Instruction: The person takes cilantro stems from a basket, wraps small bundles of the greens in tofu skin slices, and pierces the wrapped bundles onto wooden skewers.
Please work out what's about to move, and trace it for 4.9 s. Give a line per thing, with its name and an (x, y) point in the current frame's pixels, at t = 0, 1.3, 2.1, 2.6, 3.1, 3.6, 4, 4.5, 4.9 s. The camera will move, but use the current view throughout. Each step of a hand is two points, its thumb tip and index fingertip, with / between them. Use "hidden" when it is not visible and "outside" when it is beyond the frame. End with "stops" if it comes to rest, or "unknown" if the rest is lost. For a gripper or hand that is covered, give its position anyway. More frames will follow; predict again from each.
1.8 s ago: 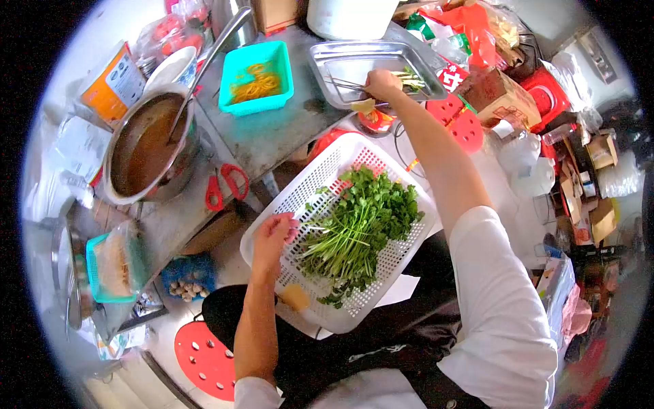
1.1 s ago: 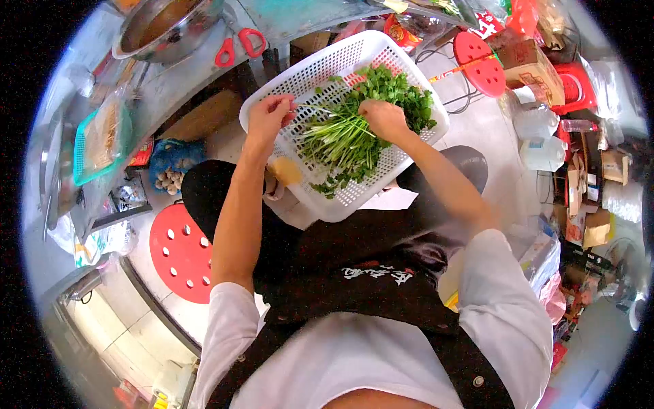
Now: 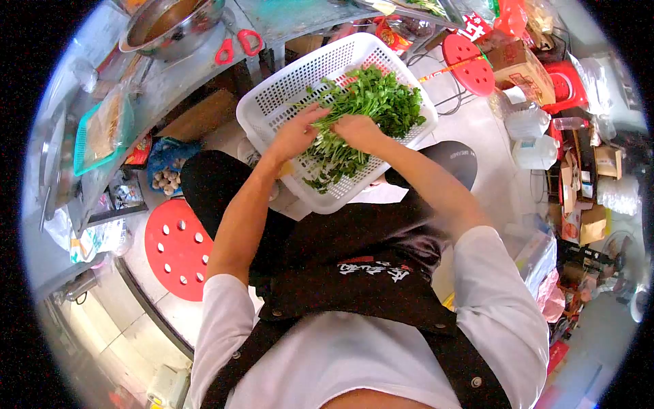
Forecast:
leafy cilantro sprig bundle: (337, 121) (373, 59) (421, 40) (438, 17) (359, 81) (367, 79) (356, 80) (342, 69) (349, 47)
cilantro stem with pale root end: hidden hidden (310, 68) (296, 120) hidden hidden hidden hidden hidden
left hand: (317, 131)/(326, 110) (374, 67)/(368, 65) (322, 74)/(324, 77) (301, 115)/(302, 121) (338, 74)/(349, 74) (347, 68)/(354, 66) (339, 68)/(345, 64) (349, 72)/(354, 75) (358, 66)/(361, 58)
right hand: (341, 135)/(336, 131) (375, 46)/(374, 45) (430, 19)/(426, 26) outside (388, 87)/(383, 83) (389, 93)/(390, 81) (388, 101)/(386, 86) (371, 107)/(377, 102) (379, 93)/(388, 95)

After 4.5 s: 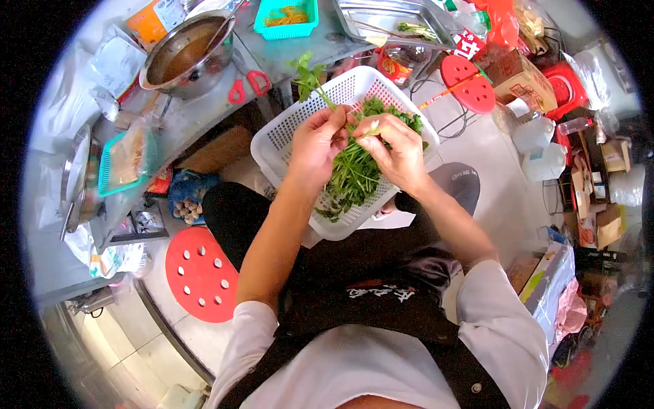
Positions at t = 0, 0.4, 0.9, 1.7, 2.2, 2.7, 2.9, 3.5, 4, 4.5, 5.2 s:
leafy cilantro sprig bundle: (333, 106) (336, 87) (397, 81) (384, 84) (382, 110) (375, 119) (370, 117) (366, 113) (364, 125) (361, 137) (356, 134)
left hand: (341, 109)/(346, 111) (345, 103)/(348, 95) (373, 109)/(370, 96) (371, 111)/(374, 118) (370, 116)/(373, 131) (361, 106)/(370, 117) (365, 115)/(371, 114) (365, 114)/(375, 112) (363, 128)/(373, 127) (366, 144)/(376, 160) (350, 127)/(373, 134)
right hand: (361, 139)/(365, 133) (365, 125)/(374, 126) (379, 121)/(388, 122) (400, 118)/(400, 110) (407, 107)/(400, 90) (390, 94)/(379, 87) (387, 86)/(377, 76) (381, 93)/(371, 93) (374, 104)/(362, 108) (377, 131)/(358, 121) (360, 118)/(352, 103)

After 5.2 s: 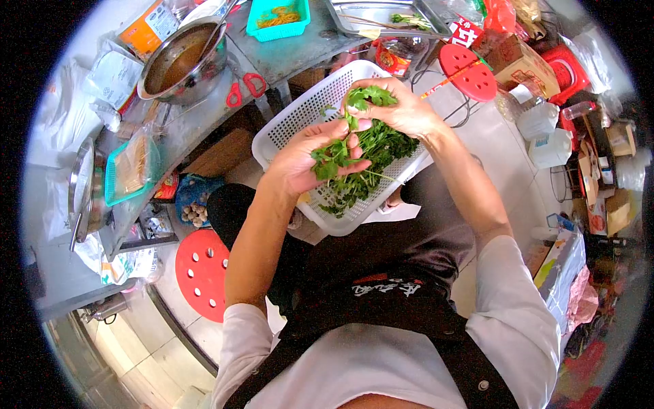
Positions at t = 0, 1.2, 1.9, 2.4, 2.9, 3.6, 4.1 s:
leafy cilantro sprig bundle: (349, 128) (331, 123) (318, 117) (274, 129) (263, 126) (285, 143) (274, 145)
stack of tofu skin slices: (304, 197) (304, 197) (304, 197) (292, 192) (294, 180) (303, 151) (303, 147)
left hand: (342, 122)/(367, 128) (328, 121)/(338, 126) (319, 119)/(325, 118) (274, 126)/(283, 126) (263, 127)/(273, 127) (287, 147)/(294, 145) (272, 149)/(281, 144)
right hand: (352, 112)/(344, 97) (333, 116)/(330, 116) (323, 114)/(315, 108) (300, 187)/(305, 192) (301, 168)/(295, 170) (309, 153)/(303, 137) (313, 140)/(305, 128)

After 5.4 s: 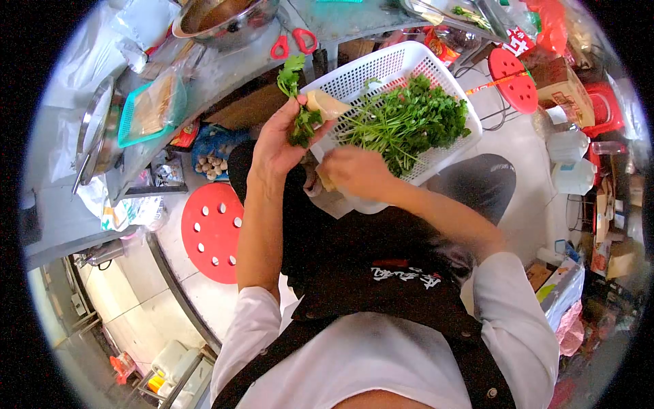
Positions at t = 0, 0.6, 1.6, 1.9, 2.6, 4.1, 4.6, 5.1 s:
leafy cilantro sprig bundle: (298, 102) (334, 97) (366, 80) (377, 86) (389, 72) (408, 102) (414, 106) (409, 91)
single tofu skin slice: (327, 104) (374, 99) (389, 90) (401, 129) (400, 98) (415, 110) (418, 115) (413, 103)
stack of tofu skin slices: (326, 178) (341, 175) stops
left hand: (294, 99)/(307, 96) (333, 96)/(342, 99) (364, 86)/(373, 89) (379, 87)/(386, 90) (382, 86)/(378, 73) (394, 94)/(396, 94) (399, 98)/(401, 103) (400, 102)/(398, 93)
right hand: (331, 178)/(327, 167) (394, 84)/(392, 76) (396, 86)/(395, 81) (402, 120)/(397, 111) (389, 77)/(390, 75) (417, 103)/(409, 90) (418, 112)/(408, 94) (409, 92)/(411, 82)

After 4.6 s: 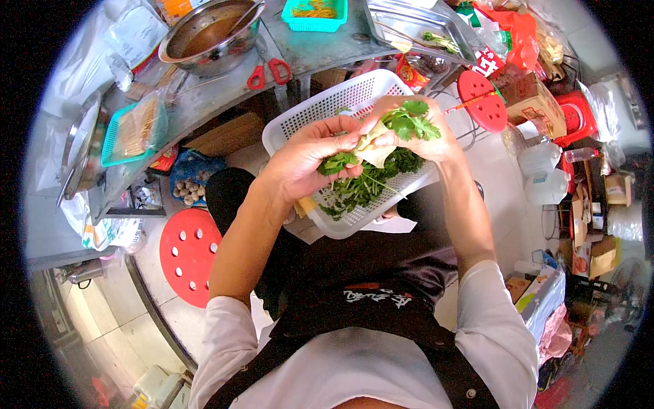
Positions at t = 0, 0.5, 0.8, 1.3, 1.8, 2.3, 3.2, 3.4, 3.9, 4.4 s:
leafy cilantro sprig bundle: (372, 137) (368, 123) (369, 120) (369, 129) (367, 135) (367, 135) (371, 131) (370, 131) (368, 127) (363, 124)
single tofu skin slice: (375, 145) (372, 135) (372, 133) (374, 140) (369, 148) (371, 146) (376, 142) (370, 141) (371, 138) (363, 133)
left hand: (357, 130)/(360, 135) (359, 134)/(358, 126) (358, 127)/(358, 126) (354, 131)/(357, 138) (349, 142)/(357, 150) (350, 136)/(361, 142) (364, 142)/(363, 143) (358, 142)/(356, 143) (361, 141)/(356, 137) (356, 137)/(350, 133)
right hand: (375, 144)/(366, 126) (368, 124)/(371, 114) (368, 124)/(369, 114) (374, 131)/(371, 122) (373, 138)/(368, 130) (372, 141)/(365, 131) (377, 132)/(372, 127) (373, 131)/(370, 126) stops

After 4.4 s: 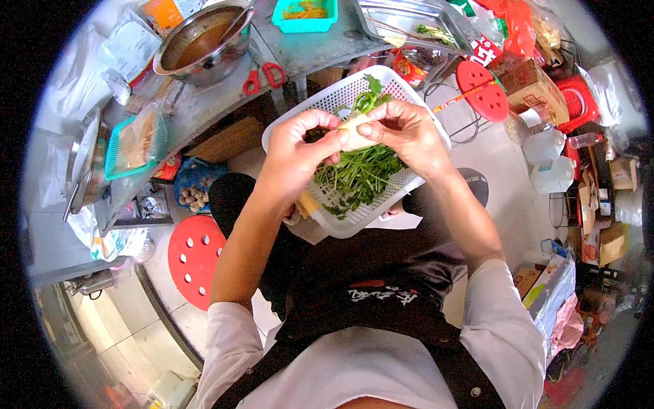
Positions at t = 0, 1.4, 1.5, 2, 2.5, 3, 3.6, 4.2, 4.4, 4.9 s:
leafy cilantro sprig bundle: (356, 123) (366, 140) (365, 138) (365, 130) (364, 140) (356, 126) (361, 130) (373, 125) (370, 134) (365, 117)
single tofu skin slice: (356, 132) (364, 146) (364, 144) (365, 138) (362, 148) (355, 130) (360, 134) (370, 127) (367, 141) (360, 123)
left hand: (348, 136)/(342, 132) (354, 143)/(358, 150) (352, 142)/(358, 146) (356, 143)/(357, 138) (355, 141)/(361, 151) (347, 130)/(345, 129) (347, 138)/(352, 139) (357, 135)/(361, 146) (358, 142)/(365, 147) (354, 136)/(351, 127)
right hand: (362, 129)/(361, 125) (370, 141)/(361, 134) (370, 140)/(362, 132) (368, 134)/(364, 130) (371, 137)/(362, 132) (365, 125)/(359, 118) (361, 130)/(353, 120) (370, 128)/(364, 120) (374, 137)/(366, 126) (363, 127)/(362, 123)

